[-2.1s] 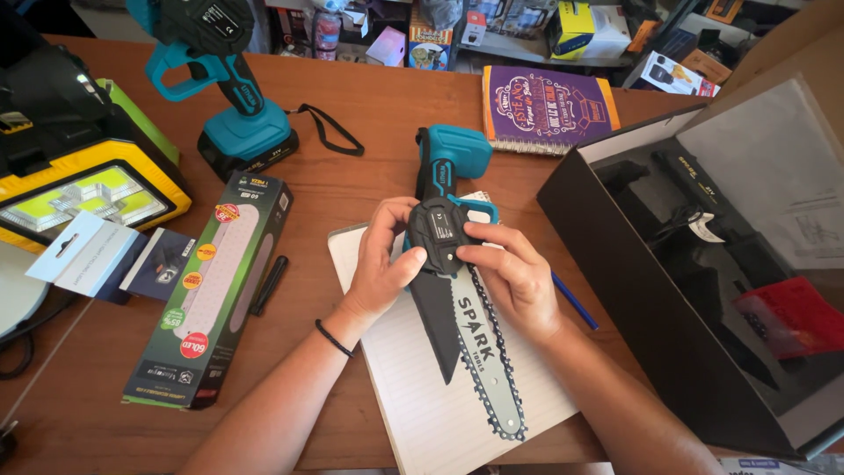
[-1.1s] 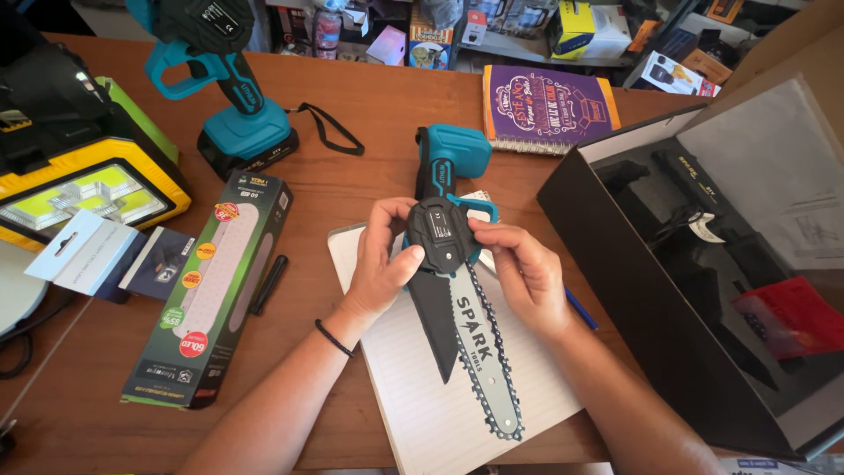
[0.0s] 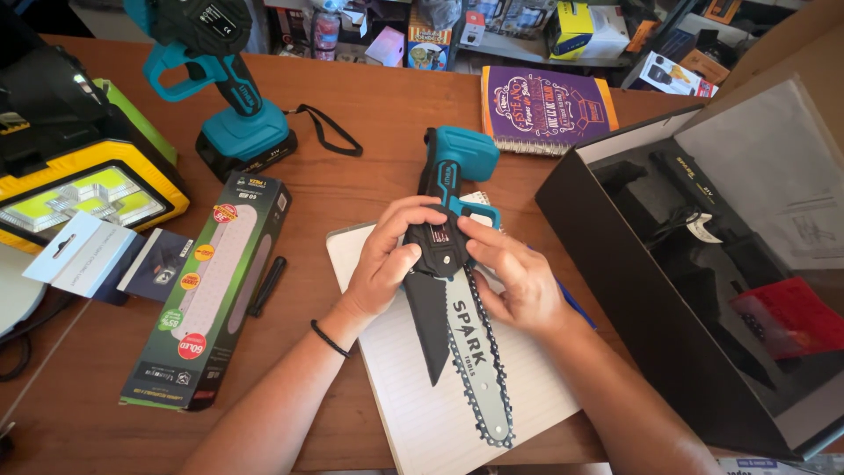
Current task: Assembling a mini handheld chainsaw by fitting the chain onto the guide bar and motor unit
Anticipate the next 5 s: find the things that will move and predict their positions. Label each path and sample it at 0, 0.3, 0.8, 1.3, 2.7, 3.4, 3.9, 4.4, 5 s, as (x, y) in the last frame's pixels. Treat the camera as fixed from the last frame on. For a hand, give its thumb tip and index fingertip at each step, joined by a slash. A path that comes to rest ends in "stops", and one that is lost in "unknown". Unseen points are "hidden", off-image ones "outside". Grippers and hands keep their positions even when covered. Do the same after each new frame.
left hand: (417, 247)/(442, 217) (413, 246)/(439, 216) (420, 246)/(441, 215) (424, 247)/(442, 222) (417, 245)/(445, 228) (427, 271)/(446, 248) (423, 271)/(441, 243) stops
right hand: (473, 270)/(464, 243) (470, 268)/(448, 239) (469, 273)/(449, 243) (467, 275)/(448, 243) (473, 268)/(469, 240) (528, 222)/(520, 189) (495, 249)/(497, 243) (488, 275)/(496, 260) (491, 271)/(500, 255)

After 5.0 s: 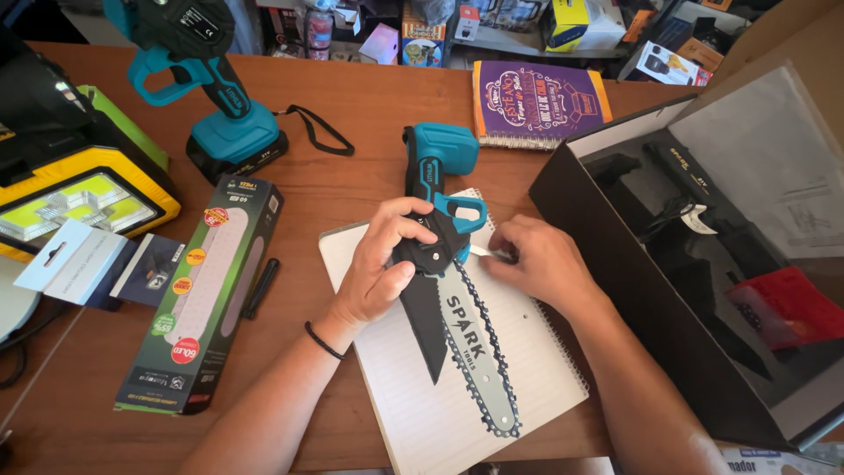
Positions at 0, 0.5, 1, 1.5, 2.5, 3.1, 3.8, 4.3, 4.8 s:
small silver socket wrench: (485, 252) (485, 252) hidden hidden (500, 255) (500, 255) (475, 253) (482, 243) (489, 233)
left hand: (413, 268)/(431, 239) (412, 271)/(432, 240) (448, 324)/(445, 245) (415, 251)/(433, 235) (413, 242)/(420, 232) (401, 240)/(411, 230) (399, 237)/(424, 231) (432, 338)/(432, 233) (449, 315)/(437, 230)
right hand: (485, 266)/(494, 249) (481, 259)/(491, 246) (482, 252)/(495, 242) (497, 236)/(498, 234) (461, 290)/(457, 318) (470, 321)/(469, 365) (486, 270)/(483, 266) (465, 318)/(466, 304) (488, 273)/(486, 266)

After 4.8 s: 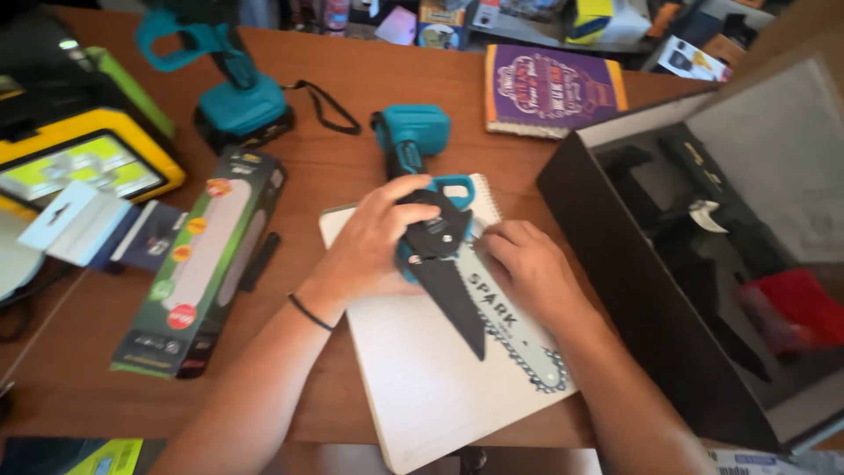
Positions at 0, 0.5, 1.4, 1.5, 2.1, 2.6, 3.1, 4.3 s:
teal and black mini chainsaw: (444, 241) (440, 237) (327, 164) (330, 165) (380, 198) (407, 215) (443, 235) (437, 241)
small silver socket wrench: (491, 218) (499, 210) (512, 205) (513, 203) (519, 209) stops
left hand: (443, 295)/(436, 210) (434, 243)/(441, 210) (353, 208)/(306, 127) (357, 208)/(309, 128) (378, 205)/(359, 152) (408, 252)/(391, 174) (419, 225)/(446, 209) (430, 293)/(426, 211)
right hand: (487, 258)/(486, 251) (509, 237)/(501, 224) (524, 226)/(520, 215) (516, 225)/(514, 214) (413, 228)/(403, 232) (464, 240)/(457, 227) (496, 252)/(489, 238) (531, 224)/(534, 214)

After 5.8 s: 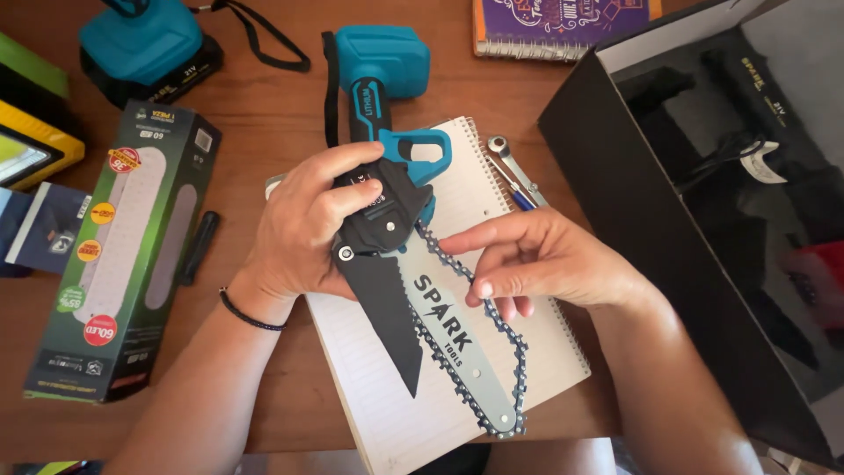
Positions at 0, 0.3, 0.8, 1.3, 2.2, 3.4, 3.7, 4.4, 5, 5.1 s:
left hand: (397, 292)/(382, 188) (400, 295)/(380, 185) (403, 279)/(387, 182) (394, 278)/(385, 183) (400, 267)/(385, 185) (397, 256)/(384, 186) stops
right hand: (482, 296)/(447, 252) (462, 280)/(436, 236) (446, 259)/(438, 231) (454, 274)/(441, 244) (453, 258)/(454, 232) (444, 258)/(443, 240) (446, 257)/(437, 223) (451, 246)/(428, 213) (471, 251)/(430, 211) (468, 256)/(431, 212)

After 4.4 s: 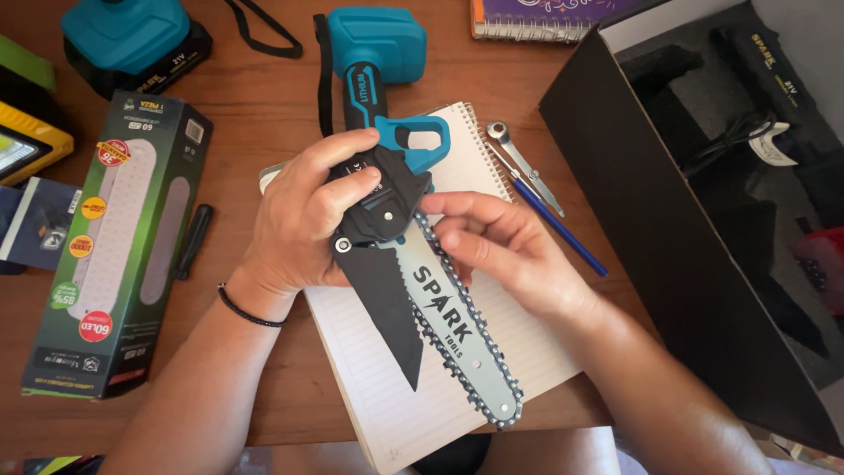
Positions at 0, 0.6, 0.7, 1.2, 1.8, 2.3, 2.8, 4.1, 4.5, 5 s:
right hand: (449, 238)/(425, 204) (469, 242)/(427, 202) (467, 247)/(428, 202) (463, 275)/(424, 205) (456, 266)/(422, 202) (448, 270)/(420, 201) (446, 265)/(441, 233) (434, 250)/(427, 214) (437, 253)/(435, 209) (437, 253)/(432, 223)

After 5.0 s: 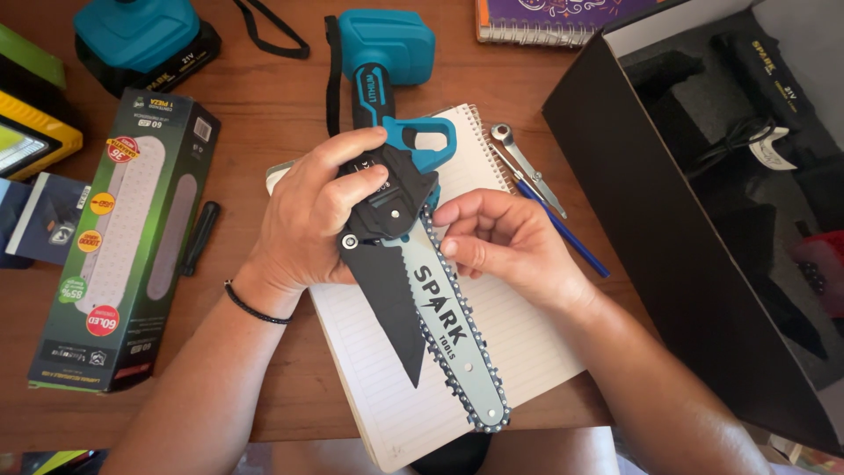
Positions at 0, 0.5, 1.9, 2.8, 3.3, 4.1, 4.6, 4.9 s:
right hand: (443, 252)/(438, 223) (446, 249)/(441, 206) (447, 244)/(440, 202) (461, 236)/(440, 204) (455, 238)/(436, 209) (449, 241)/(439, 208) (446, 246)/(441, 215) (448, 246)/(445, 217)

